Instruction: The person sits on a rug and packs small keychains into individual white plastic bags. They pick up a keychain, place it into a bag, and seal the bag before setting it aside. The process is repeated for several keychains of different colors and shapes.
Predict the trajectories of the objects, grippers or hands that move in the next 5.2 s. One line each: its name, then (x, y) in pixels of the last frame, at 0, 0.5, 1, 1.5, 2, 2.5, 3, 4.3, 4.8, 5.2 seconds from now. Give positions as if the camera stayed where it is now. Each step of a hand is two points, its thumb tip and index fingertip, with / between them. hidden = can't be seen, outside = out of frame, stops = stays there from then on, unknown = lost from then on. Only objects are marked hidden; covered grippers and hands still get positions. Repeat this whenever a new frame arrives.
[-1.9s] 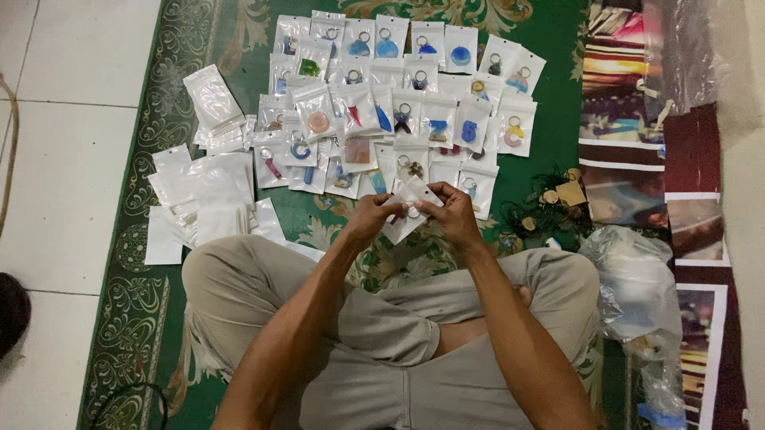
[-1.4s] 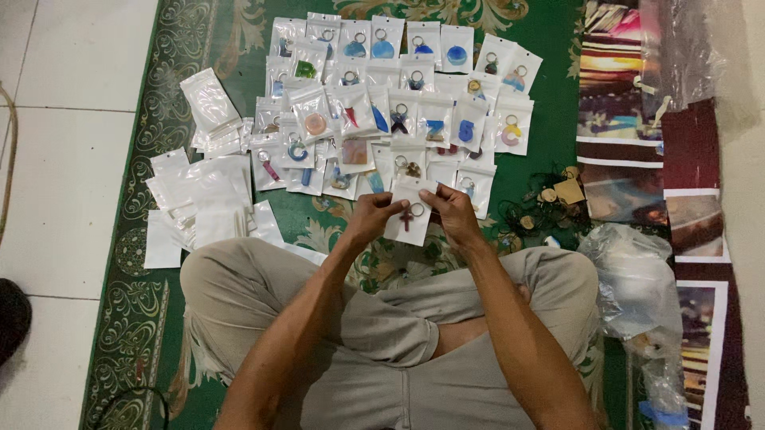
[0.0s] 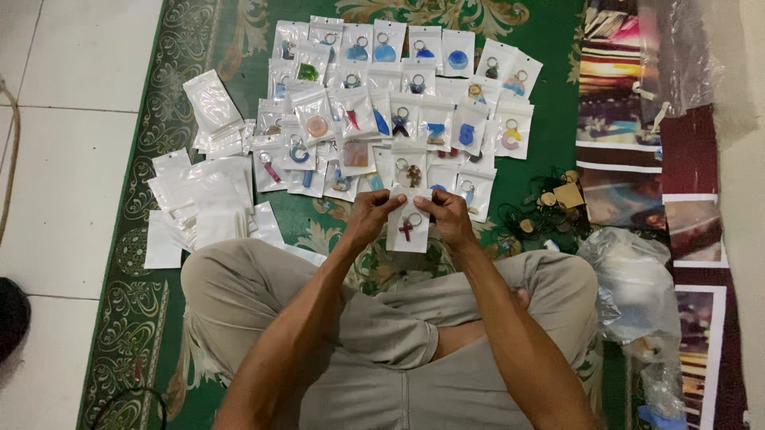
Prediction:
white bag with red cross keychain: (409, 222) (409, 224) (405, 220) (406, 215) (405, 209) (417, 194) (423, 191) (441, 170) stops
empty white plastic bag: hidden hidden hidden hidden hidden hidden hidden hidden (226, 185) (266, 163)
left hand: (404, 197)/(390, 213) (409, 198)/(399, 211) (400, 194)/(397, 203) (390, 189)/(401, 197) (392, 196)/(394, 202) (417, 192)/(398, 211) (429, 208)/(423, 191) (242, 173)/(236, 167) (219, 194)/(209, 164) (217, 193)/(209, 169)
right hand: (413, 195)/(436, 212) (412, 197)/(425, 205) (413, 196)/(424, 205) (424, 187)/(423, 200) (421, 192)/(420, 200) (430, 192)/(436, 212) (429, 194)/(430, 198) (280, 183)/(287, 176) (227, 168)/(231, 165) (298, 158)/(304, 148)

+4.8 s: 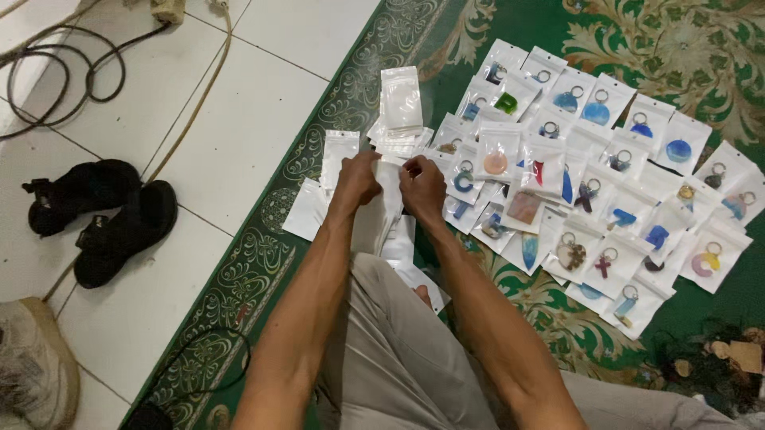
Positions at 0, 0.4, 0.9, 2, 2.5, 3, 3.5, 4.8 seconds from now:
empty white plastic bag: (388, 183) (445, 184) (555, 258) (559, 328) stops
black cord necklace with small round pendant: (720, 350) (720, 350) (720, 350) (720, 350) (720, 350) (720, 350) (720, 350) (708, 369)
left hand: (376, 187)/(379, 155) (374, 185)/(378, 159) (518, 235)/(514, 246) (556, 311)/(535, 307) (565, 320)/(543, 313) (562, 324)/(542, 313) (566, 326)/(548, 311) (566, 322)/(549, 305)
right hand: (401, 170)/(404, 167) (478, 192)/(487, 184) (540, 283)/(540, 280) (749, 368)/outside outside (752, 349)/outside (747, 346)/(759, 339) (713, 354)/(722, 333)

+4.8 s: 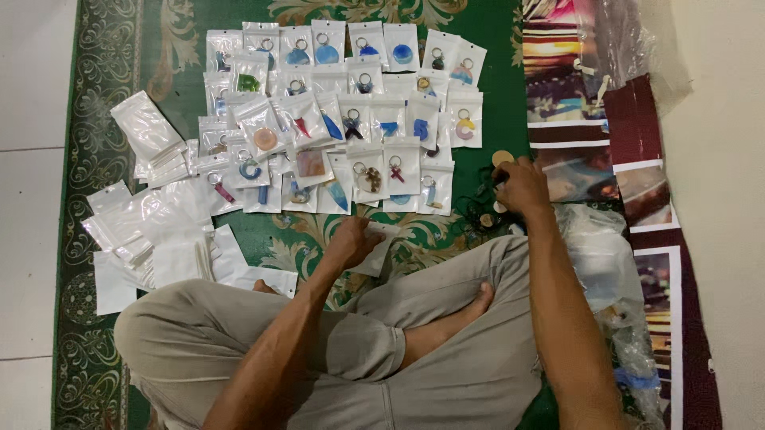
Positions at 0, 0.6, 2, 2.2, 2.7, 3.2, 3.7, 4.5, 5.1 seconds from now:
empty white plastic bag: (374, 248) (369, 251) (349, 241) stops
black cord necklace with small round pendant: (500, 205) (498, 204) (404, 231) (405, 232) (428, 219) (428, 220) (406, 222) (370, 225) (360, 220)
left hand: (384, 237)/(371, 231) (373, 242)/(363, 224) (420, 240)/(426, 249) (406, 241)/(410, 263) (415, 272)/(419, 264) (424, 269)/(420, 267) (392, 266)/(386, 264) (375, 222)/(375, 204) (322, 195)/(333, 194)
right hand: (499, 193)/(498, 174) (488, 175)/(496, 166) (394, 178)/(396, 178) (406, 168)/(404, 178) (464, 140)/(454, 147) (464, 131)/(450, 141) (427, 162)/(416, 171) (369, 204)/(364, 206) (385, 247)/(377, 229)

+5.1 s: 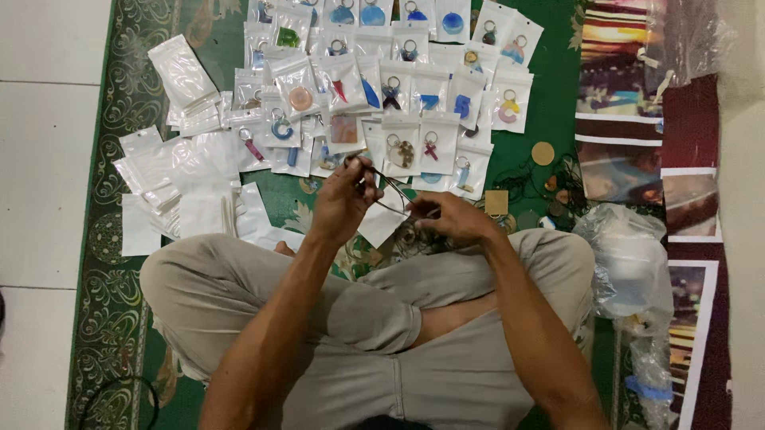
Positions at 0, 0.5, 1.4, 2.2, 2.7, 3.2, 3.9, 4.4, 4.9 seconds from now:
black cord necklace with small round pendant: (392, 195) (393, 200) (431, 225) (428, 221) (425, 221) (427, 215) (423, 215) (431, 227) (429, 227)
left hand: (358, 164)/(369, 164) (351, 161)/(363, 161) (433, 236)/(424, 210) (423, 209)/(409, 230) (418, 221)/(419, 225) (414, 213)/(421, 206) (407, 204)/(410, 208) (424, 226)/(428, 226) (427, 233)/(408, 240)
right hand: (414, 225)/(407, 206) (431, 224)/(431, 208) (436, 227)/(433, 231) (436, 217)/(429, 224) (451, 191)/(450, 201) (445, 216)/(435, 218) (451, 235)/(439, 219) (442, 228)/(438, 228) (450, 212)/(448, 216)

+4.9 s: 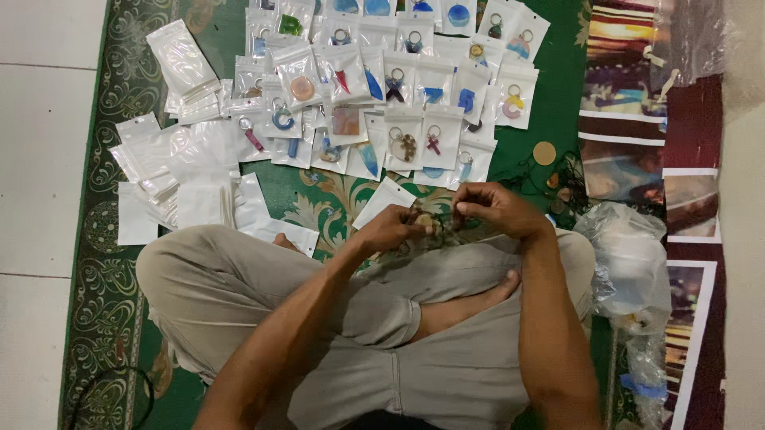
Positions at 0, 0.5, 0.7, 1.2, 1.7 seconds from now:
black cord necklace with small round pendant: (432, 222) (429, 213) (430, 213) (463, 206) (495, 206)
left hand: (429, 229)/(409, 235) (432, 218)/(414, 231) (435, 219)/(410, 230) (416, 203)/(410, 222) (420, 206)/(412, 225)
right hand: (453, 208)/(450, 212) (438, 226)/(434, 208) (435, 218)/(430, 214) (498, 183)/(482, 185) (575, 164)/(555, 172)

